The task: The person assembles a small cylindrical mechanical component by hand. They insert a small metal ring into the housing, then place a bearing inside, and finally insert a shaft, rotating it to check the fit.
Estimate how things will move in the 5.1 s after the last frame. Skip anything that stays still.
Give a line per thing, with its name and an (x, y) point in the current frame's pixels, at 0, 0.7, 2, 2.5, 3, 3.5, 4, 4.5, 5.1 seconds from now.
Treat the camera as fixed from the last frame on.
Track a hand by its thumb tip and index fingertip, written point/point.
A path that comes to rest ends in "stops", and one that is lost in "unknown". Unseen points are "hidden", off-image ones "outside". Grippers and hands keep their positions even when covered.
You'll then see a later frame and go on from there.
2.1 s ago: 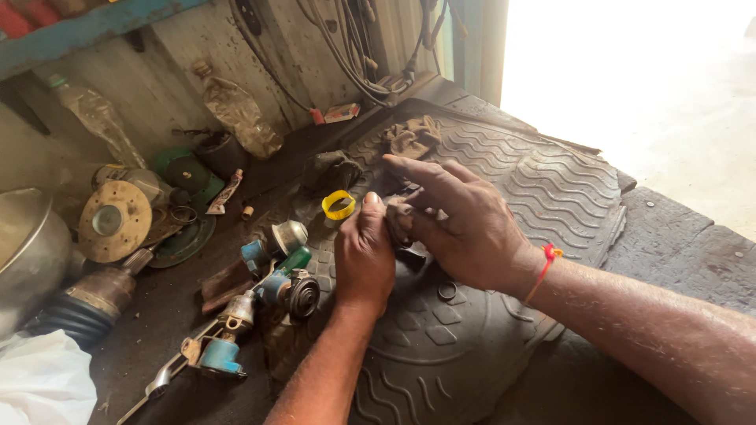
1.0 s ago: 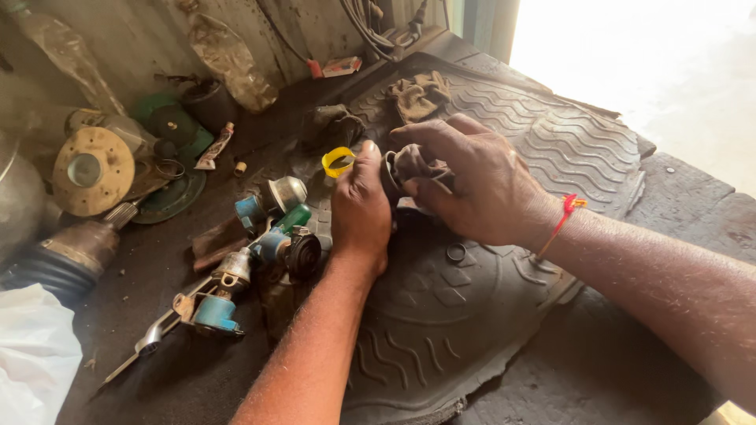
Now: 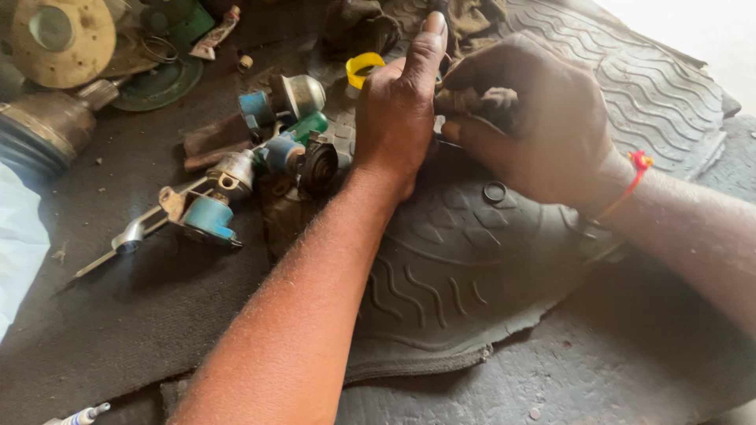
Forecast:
cylindrical metal housing: (438, 83) (438, 75) (442, 72) (445, 71) (450, 72) (446, 72) (436, 100) (435, 106) (462, 138)
dirty brown rag: (482, 103) (465, 104) (462, 80) (460, 75) (465, 77) (470, 109) (543, 98) (459, 105) (504, 98)
left hand: (431, 22)/(444, 91) (410, 32)/(441, 74) (417, 34)/(451, 67) (409, 22)/(445, 80) (413, 24)/(446, 82) (409, 30)/(442, 82) (413, 48)/(438, 86) (430, 55)/(451, 90) (453, 72)/(464, 112)
right hand: (450, 127)/(455, 71) (471, 106)/(459, 79) (465, 120)/(451, 99) (473, 117)/(458, 105) (480, 119)/(467, 100) (481, 115)/(462, 107) (599, 27)/(583, 17) (478, 131)/(467, 108) (475, 109)/(488, 90)

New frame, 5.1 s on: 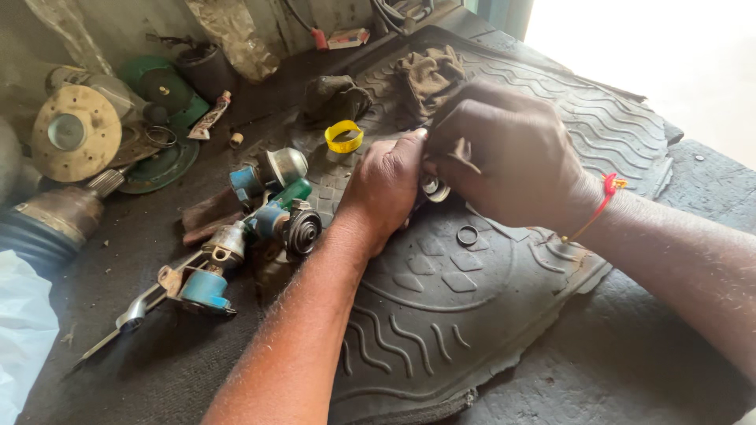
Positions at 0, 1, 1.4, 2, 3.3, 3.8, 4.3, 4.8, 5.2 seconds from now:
cylindrical metal housing: (432, 184) (383, 149) (404, 151) (395, 144) (411, 169) (413, 173) (417, 175) stops
dirty brown rag: (455, 151) (524, 131) (495, 137) (520, 117) (545, 101) stops
left hand: (414, 127)/(432, 159) (352, 116)/(381, 139) (379, 107)/(404, 158) (371, 116)/(395, 134) (393, 115)/(413, 164) (399, 118)/(415, 167) (400, 125)/(412, 159) stops
right hand: (433, 162)/(440, 145) (517, 97)/(512, 88) (479, 107)/(496, 99) (520, 72)/(525, 63) (450, 165)/(459, 157) (445, 164)/(449, 152) (442, 173)/(447, 164) (435, 181)/(441, 174) (432, 188)/(436, 182)

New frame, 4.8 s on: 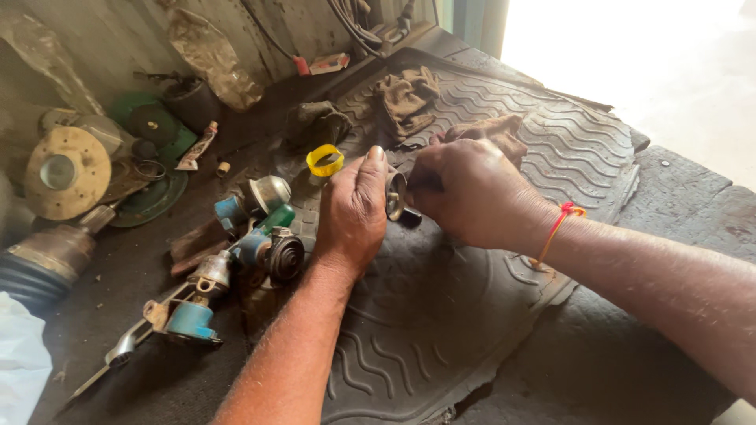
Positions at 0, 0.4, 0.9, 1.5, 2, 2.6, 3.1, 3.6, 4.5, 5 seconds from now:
cylindrical metal housing: (395, 196) (395, 198) (390, 192) (387, 187) (366, 175) (400, 184) (399, 182) (403, 183) (410, 169) (404, 163)
left hand: (376, 149)/(389, 179) (375, 151)/(393, 179) (369, 148)/(394, 175) (363, 152)/(387, 163) (334, 147)/(371, 151) (384, 166)/(406, 150) (396, 183)/(415, 169) (402, 191)/(416, 162) (398, 176)/(402, 150) (399, 173)/(402, 148)
right hand: (411, 199)/(418, 192) (410, 206)/(414, 199) (409, 197)/(414, 190) (410, 199)/(413, 199) (435, 161)/(424, 155) (412, 181)/(420, 179) (416, 178)/(424, 172) (428, 189)/(419, 173) (421, 172)/(423, 150) (418, 175)/(415, 161)

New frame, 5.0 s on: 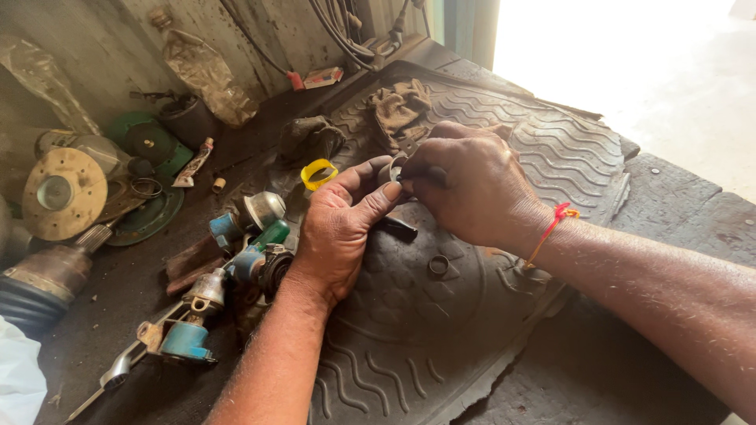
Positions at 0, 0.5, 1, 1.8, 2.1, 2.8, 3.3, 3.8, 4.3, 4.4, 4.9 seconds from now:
cylindrical metal housing: (399, 174) (399, 170) (404, 175) (395, 188) (397, 189) (398, 190) (400, 191) (403, 184) (404, 189) (404, 188) (400, 183)
left hand: (394, 185)/(397, 159) (389, 176)/(404, 159) (401, 182)/(415, 162) (405, 195)/(405, 153) (397, 196)/(388, 157) (386, 189)/(397, 164) (390, 185)/(403, 172) (386, 174)/(407, 164) (387, 176)/(401, 163) (385, 176)/(399, 163) (383, 175)/(391, 158)
right hand: (413, 185)/(410, 172) (413, 178)/(412, 167) (414, 180)/(417, 172) (410, 195)/(404, 185) (428, 161)/(419, 152) (413, 181)/(424, 179) (413, 186)/(424, 180) (425, 174)/(414, 158) (420, 190)/(403, 178) (419, 191)/(405, 178) (425, 177)/(414, 157)

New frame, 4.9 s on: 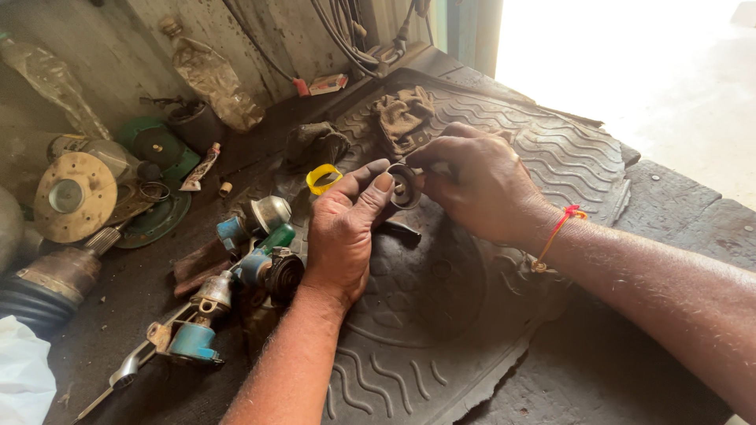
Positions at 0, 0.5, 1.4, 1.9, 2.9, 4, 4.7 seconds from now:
cylindrical metal housing: (402, 188) (400, 192) (410, 201) (412, 203) (407, 173) (395, 189) (395, 190)
left hand: (385, 179)/(392, 163) (379, 179)/(391, 166) (391, 186)/(406, 176) (395, 186)/(411, 173) (384, 185)/(389, 169) (362, 175)/(392, 193) (365, 172)/(395, 187)
right hand: (426, 182)/(415, 162) (413, 179)/(409, 163) (411, 199)/(401, 175) (410, 200)/(403, 176) (413, 195)/(403, 151) (398, 222)/(405, 164) (397, 222)/(407, 164)

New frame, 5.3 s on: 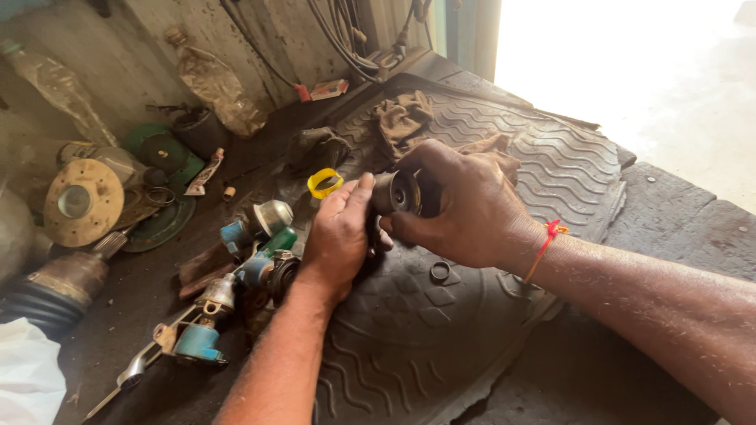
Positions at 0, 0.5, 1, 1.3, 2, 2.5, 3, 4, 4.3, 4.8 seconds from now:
cylindrical metal housing: (397, 194) (401, 194) (401, 197) (403, 192) (400, 197) (403, 193) (402, 192) (380, 176) (388, 174) (380, 172)
left hand: (366, 177)/(390, 192) (371, 182)/(396, 203) (370, 183)/(398, 197) (365, 182)/(396, 191) (369, 171)/(396, 204) (366, 183)/(394, 192) (369, 186)/(386, 200) (376, 180)/(372, 168) (396, 186)/(376, 162) (384, 177)/(369, 156)
right hand: (396, 220)/(409, 172) (392, 221)/(407, 169) (390, 227)/(402, 169) (393, 224)/(406, 166) (389, 232)/(403, 171) (392, 227)/(407, 166) (390, 227)/(400, 165) (408, 182)/(402, 173) (418, 176)/(405, 172) (414, 187)/(401, 171)

